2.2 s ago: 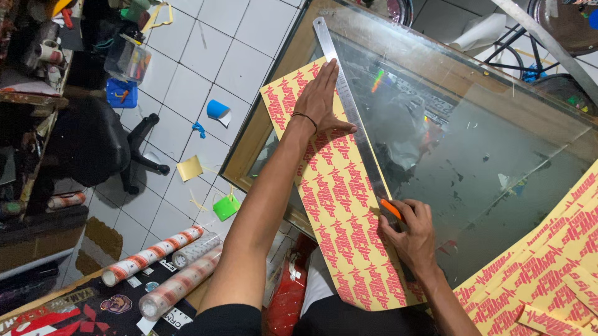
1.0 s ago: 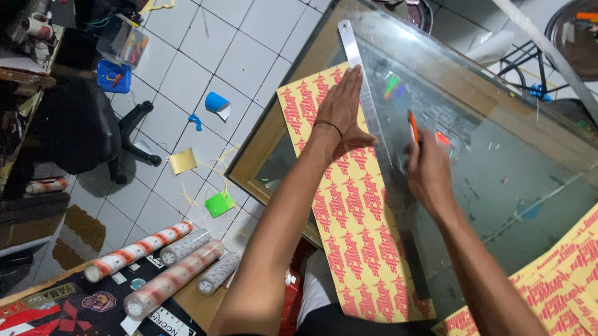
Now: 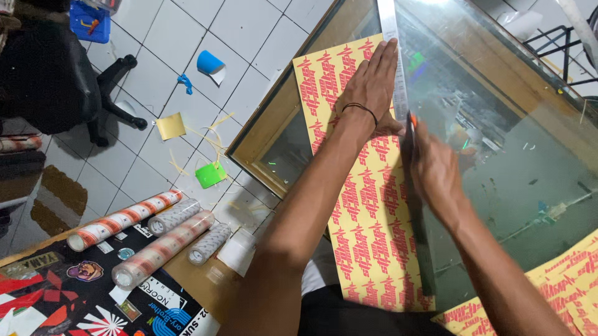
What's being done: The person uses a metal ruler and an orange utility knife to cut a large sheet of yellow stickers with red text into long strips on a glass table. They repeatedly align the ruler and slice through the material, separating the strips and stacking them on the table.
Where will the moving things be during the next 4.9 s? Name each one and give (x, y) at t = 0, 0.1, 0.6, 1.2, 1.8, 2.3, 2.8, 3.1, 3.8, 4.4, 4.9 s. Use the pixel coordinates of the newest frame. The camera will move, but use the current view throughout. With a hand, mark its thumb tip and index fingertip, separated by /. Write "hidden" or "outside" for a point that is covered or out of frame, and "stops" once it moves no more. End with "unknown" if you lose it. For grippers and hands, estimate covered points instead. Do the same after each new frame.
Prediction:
metal ruler: (407, 149) (407, 149) (407, 149) (407, 193) (406, 195) (403, 200) stops
orange utility knife: (415, 129) (419, 163) (429, 201) (428, 199) (431, 201) (431, 203) (431, 201) (429, 200) (427, 197) (435, 236) (439, 321)
left hand: (404, 136)/(396, 50) (403, 135)/(397, 49) (405, 130)/(408, 78) (432, 286)/(420, 213) (432, 286)/(418, 215) (431, 286)/(420, 221) (435, 288)/(421, 221) (433, 286)/(419, 218) (440, 291)/(422, 221) (414, 268)/(425, 221) (435, 290)/(423, 223)
right hand: (415, 147)/(415, 118) (421, 180)/(421, 157) (427, 220)/(432, 197) (434, 216)/(426, 202) (436, 218)/(428, 200) (441, 221)/(428, 203) (429, 213)/(432, 208) (426, 213)/(431, 205) (424, 213)/(432, 195) (436, 258)/(435, 234) outside/(443, 317)

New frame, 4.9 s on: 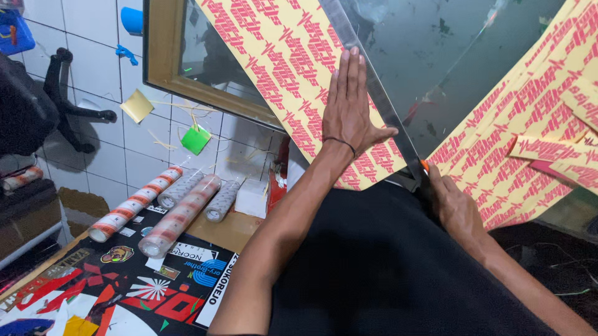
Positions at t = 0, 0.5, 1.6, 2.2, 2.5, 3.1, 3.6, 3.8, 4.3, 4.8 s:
orange utility knife: (427, 169) (431, 173) (431, 151) (430, 144) (440, 166) (469, 172) (471, 163) (465, 163) (422, 200) (493, 259)
thin yellow paper trimming: hidden hidden (399, 94) (314, 141) (284, 158) (242, 181) (234, 168) hidden hidden hidden
left hand: (402, 131)/(362, 57) (402, 132)/(364, 58) (428, 125)/(441, 80) (112, 221)/(98, 223) (207, 230)/(214, 226) (211, 193)/(210, 178) (233, 174)/(235, 177) (251, 161)/(254, 158) (412, 157)/(432, 169) (389, 105)/(403, 104)
right hand: (438, 196)/(429, 164) (443, 200)/(434, 169) (418, 158)/(420, 152) (431, 147)/(409, 165) (451, 147)/(414, 164) (487, 145)/(449, 178) (483, 137)/(455, 169) (476, 141)/(450, 173) (427, 213)/(413, 228) (486, 270)/(460, 249)

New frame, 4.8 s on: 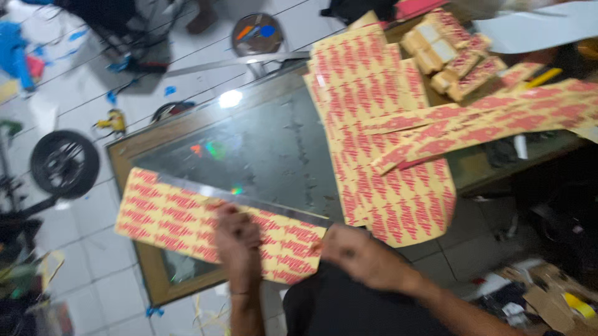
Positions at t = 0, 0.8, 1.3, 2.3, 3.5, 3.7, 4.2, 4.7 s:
metal ruler: (259, 204) (259, 204) (259, 204) (259, 204) (259, 204) (259, 204) (249, 200) (255, 183)
orange utility knife: (329, 245) (313, 192) (308, 201) (232, 312) (249, 243) (255, 232) (298, 203) (315, 201)
long yellow sticker sheet with red text: (219, 229) (219, 229) (219, 229) (219, 229) (219, 229) (219, 229) (213, 226) (210, 218)
small orange knife end cap: hidden (302, 217) (301, 220) outside (237, 236) (247, 229) hidden hidden
left hand: (234, 218)/(239, 213) (304, 222)/(318, 232) (304, 225)/(315, 236) outside (227, 257)/(243, 226) (220, 257)/(238, 231) (265, 239)/(229, 239) (250, 271)/(220, 245)
right hand: (323, 252)/(316, 253) (312, 195)/(311, 189) (309, 201)/(304, 198) (233, 322)/(227, 318) (260, 249)/(248, 249) (260, 240)/(255, 242) (300, 226)/(305, 210) (317, 218)/(315, 199)

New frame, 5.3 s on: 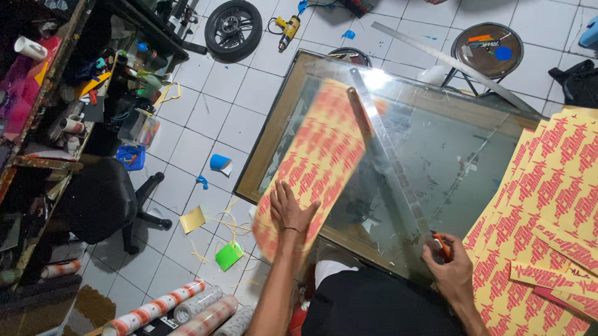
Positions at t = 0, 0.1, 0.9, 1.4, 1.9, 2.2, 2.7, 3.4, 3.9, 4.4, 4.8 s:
metal ruler: (394, 168) (394, 166) (354, 150) (349, 146) (351, 142) (349, 142) (351, 145) stops
orange utility knife: (443, 246) (443, 248) (387, 204) (386, 200) (388, 201) (388, 200) (388, 201) (373, 126) (330, 84) (340, 107) (368, 158)
long yellow sticker sheet with red text: (318, 171) (330, 182) (355, 180) stops
left hand: (320, 204)/(284, 182) (306, 207)/(294, 176) (371, 216)/(354, 172) (336, 127)/(320, 100) (340, 125)/(326, 97) (339, 126)/(326, 98) (348, 144)/(325, 98) (350, 143)/(326, 97) (331, 118)/(329, 97) (349, 134)/(332, 100) (351, 144)/(329, 99)
right hand: (426, 250)/(436, 237) (426, 250)/(436, 237) (380, 212)/(385, 195) (378, 212)/(385, 194) (383, 211)/(386, 196) (382, 212)/(384, 197) (382, 211)/(385, 196) (370, 135)/(370, 125) (334, 94)/(330, 87) (345, 115)/(340, 108) (372, 170)/(366, 156)

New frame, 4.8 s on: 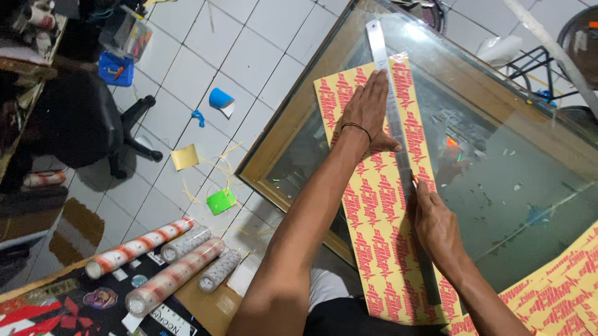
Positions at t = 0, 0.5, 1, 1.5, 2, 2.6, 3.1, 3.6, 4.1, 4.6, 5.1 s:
metal ruler: (404, 166) (404, 166) (406, 168) (406, 168) (400, 152) (402, 158) (404, 167) (407, 166) (417, 186) stops
orange utility knife: (418, 185) (415, 180) (417, 169) (411, 147) (408, 134) (409, 148) (426, 240) (424, 212) stops
long yellow sticker sheet with red text: (389, 194) (389, 194) (382, 176) (379, 155) (376, 142) (376, 150) (380, 154) (384, 153) (397, 173) stops
left hand: (397, 152)/(387, 82) (394, 150)/(399, 78) (408, 216)/(406, 153) (402, 232)/(405, 167) (401, 211)/(396, 157) (394, 182)/(401, 158) (405, 217)/(400, 157) (412, 207)/(402, 145) (415, 245)/(407, 177) (417, 255)/(411, 184) (414, 229)/(420, 195)
right hand: (419, 203)/(417, 180) (417, 199)/(416, 180) (423, 184)/(417, 169) (416, 163)/(412, 155) (417, 148)/(410, 143) (416, 169)/(410, 152) (429, 260)/(427, 238) (438, 227)/(429, 228) (434, 227)/(426, 227) stops

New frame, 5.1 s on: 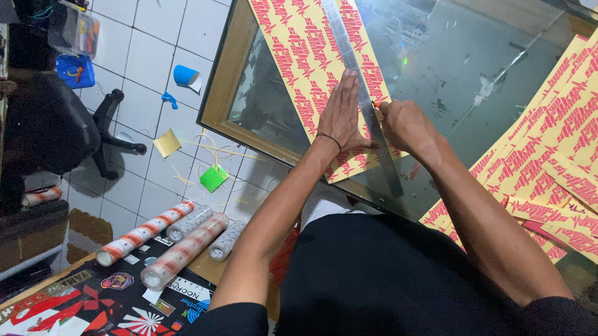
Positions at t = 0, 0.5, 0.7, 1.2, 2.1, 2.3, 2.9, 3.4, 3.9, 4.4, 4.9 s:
metal ruler: (351, 63) (351, 63) (351, 63) (351, 63) (351, 63) (362, 100) (332, 78) (331, 71) (329, 69) (327, 65) (324, 62)
orange utility knife: (377, 105) (377, 105) (378, 108) (397, 170) (455, 158) (413, 169) (388, 143) (391, 148) (390, 148) (388, 146) (385, 145)
long yellow sticker sheet with red text: (327, 51) (327, 51) (327, 51) (327, 51) (316, 82) (320, 100) (332, 109) stops
left hand: (365, 116)/(361, 77) (377, 145)/(358, 80) (375, 147)/(358, 81) (383, 149)/(361, 82) (398, 175)/(377, 104) (378, 145)/(356, 108) (316, 66)/(296, 43) (312, 39)/outside (312, 39)/outside (315, 45)/outside (321, 60)/outside
right hand: (387, 113)/(379, 116) (385, 117)/(380, 117) (382, 115)/(377, 121) (399, 193)/(398, 163) (447, 171)/(454, 153) (398, 185)/(416, 168) (375, 161)/(385, 146) (378, 161)/(386, 144) (378, 163)/(385, 143) (376, 161)/(383, 142) (373, 161)/(380, 143)

